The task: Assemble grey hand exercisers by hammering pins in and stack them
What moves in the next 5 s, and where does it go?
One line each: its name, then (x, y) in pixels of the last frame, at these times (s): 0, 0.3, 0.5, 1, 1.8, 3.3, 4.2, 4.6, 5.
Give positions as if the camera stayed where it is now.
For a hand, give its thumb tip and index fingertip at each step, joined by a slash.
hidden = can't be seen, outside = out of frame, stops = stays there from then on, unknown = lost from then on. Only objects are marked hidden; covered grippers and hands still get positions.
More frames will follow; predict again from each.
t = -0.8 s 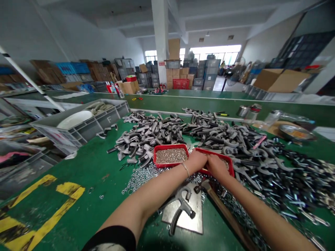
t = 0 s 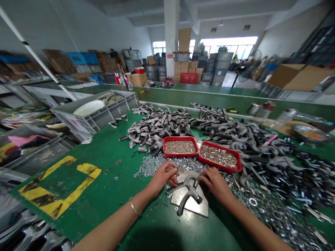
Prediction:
grey hand exerciser: (188, 192) (188, 191) (190, 192) (192, 192) (193, 186) (189, 195) (189, 194) (188, 194) (191, 191)
wooden-handled claw hammer: hidden hidden hidden (219, 183) (228, 212) (225, 215) stops
red-handled pick tool: hidden hidden hidden hidden (216, 178) (203, 180) (205, 179) (194, 175) (216, 172)
left hand: (178, 169)/(177, 169) (176, 175)/(176, 175) (189, 181)/(186, 184) (193, 183)/(191, 185) (193, 192)/(188, 171) (186, 199)/(184, 188) (188, 198)/(184, 188) (188, 197)/(184, 188) (189, 191)/(185, 179)
right hand: (200, 176)/(201, 179) (198, 177)/(199, 179) (200, 179)/(200, 176) (220, 190)/(220, 190) (233, 214)/(230, 225) (194, 179)/(196, 182) (198, 179)/(198, 183) (188, 181)/(190, 184) (212, 172)/(217, 178)

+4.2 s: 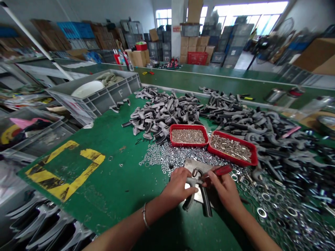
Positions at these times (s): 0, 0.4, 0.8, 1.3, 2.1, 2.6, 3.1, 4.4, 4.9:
grey hand exerciser: (197, 185) (196, 186) (200, 184) (177, 101) (200, 183) (201, 183) (198, 180) (199, 186) (199, 186)
wooden-handled claw hammer: (244, 202) (244, 202) (244, 202) (244, 202) (244, 202) (244, 202) (244, 202) (236, 199) (224, 196)
red-handled pick tool: (218, 173) (206, 168) (230, 165) hidden hidden (226, 168) stops
left hand: (196, 190)/(192, 179) (197, 189)/(192, 180) (198, 183)/(193, 171) (189, 130)/(192, 130) (192, 170)/(191, 171) (198, 177)/(196, 178) (193, 177)/(196, 176) (182, 132)/(185, 132) (192, 157)/(193, 157)
right hand: (210, 173)/(209, 176) (199, 175)/(201, 177) (225, 166)/(230, 172) unknown

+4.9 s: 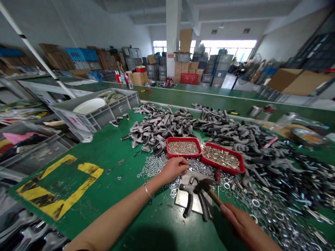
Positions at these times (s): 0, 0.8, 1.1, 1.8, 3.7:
grey hand exerciser: (195, 192) (199, 190) (199, 191) (198, 189) (113, 191)
wooden-handled claw hammer: (217, 201) (237, 206) (237, 204) (252, 189) (258, 243)
left hand: (187, 165)/(189, 166) (193, 172)/(192, 175) (196, 174)/(194, 176) (193, 174)/(192, 171) (153, 177)/(150, 175)
right hand: (220, 206)/(220, 218) (226, 211)/(218, 219) (227, 212)/(219, 222) (232, 195)/(229, 208) (320, 220)/(315, 218)

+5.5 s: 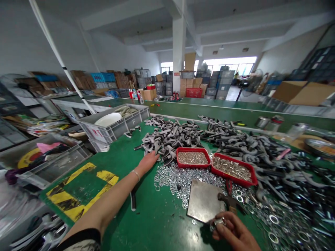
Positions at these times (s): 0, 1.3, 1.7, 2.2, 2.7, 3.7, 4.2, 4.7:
grey exerciser lever handle: (156, 151) (207, 213) (204, 215) (214, 246) (198, 216) (207, 212) (206, 207) (213, 213)
steel exerciser spring: (217, 223) (229, 221) (227, 221) (231, 230) (198, 193) (203, 200) (200, 193) (205, 192)
left hand: (156, 158)/(159, 157) (208, 218)/(206, 205) (208, 221)/(202, 204) (227, 242)/(227, 240) (205, 203)/(208, 211) (212, 206)/(208, 200) (207, 195)/(206, 200) (214, 197)/(214, 202)
right hand: (217, 220)/(215, 216) (231, 220)/(230, 216) (226, 225)/(227, 220) (231, 228)/(229, 229) (271, 222)/(267, 224) (218, 216)/(213, 215) (244, 235)/(235, 219) (329, 226)/(331, 231)

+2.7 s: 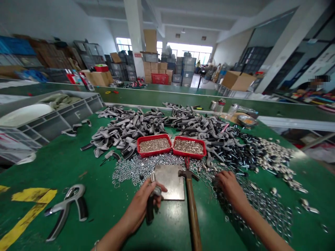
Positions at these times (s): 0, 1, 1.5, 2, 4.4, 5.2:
grey exerciser lever handle: (153, 198) (164, 190) (162, 187) (166, 189) (153, 197) (162, 202)
steel exerciser spring: (153, 177) (160, 181) (156, 176) (160, 174) (143, 195) (155, 197)
left hand: (159, 184)/(163, 190) (166, 184)/(165, 180) (162, 176)/(163, 180) (167, 175)/(170, 180) (148, 204)/(152, 204) (156, 196)/(159, 196)
right hand: (212, 179)/(210, 181) (170, 190)/(168, 191) (193, 196)/(186, 187) (241, 170)/(242, 172) (161, 202)/(154, 230) (161, 202)/(160, 223)

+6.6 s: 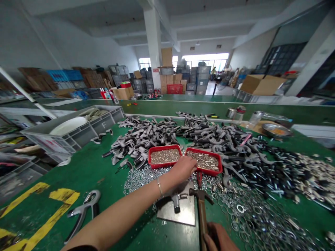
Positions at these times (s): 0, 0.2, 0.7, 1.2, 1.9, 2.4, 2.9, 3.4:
wooden-handled claw hammer: (203, 213) (205, 214) (210, 217) (211, 208) (199, 206) (198, 187) stops
grey exerciser lever handle: (172, 200) (172, 200) (172, 200) (174, 199) (175, 202) (170, 203) (176, 202) (182, 200)
grey exerciser hooked handle: hidden hidden hidden hidden hidden hidden (213, 139) (184, 158)
steel exerciser spring: (183, 197) (183, 197) (183, 197) (183, 197) (183, 199) (183, 201) (188, 196) (193, 190)
left hand: (196, 170)/(195, 169) (200, 162)/(199, 159) (188, 175)/(187, 178) (175, 189)/(173, 192) (178, 215)/(174, 182) (168, 167)/(170, 157) (208, 143)/(214, 139) (190, 160)/(189, 154)

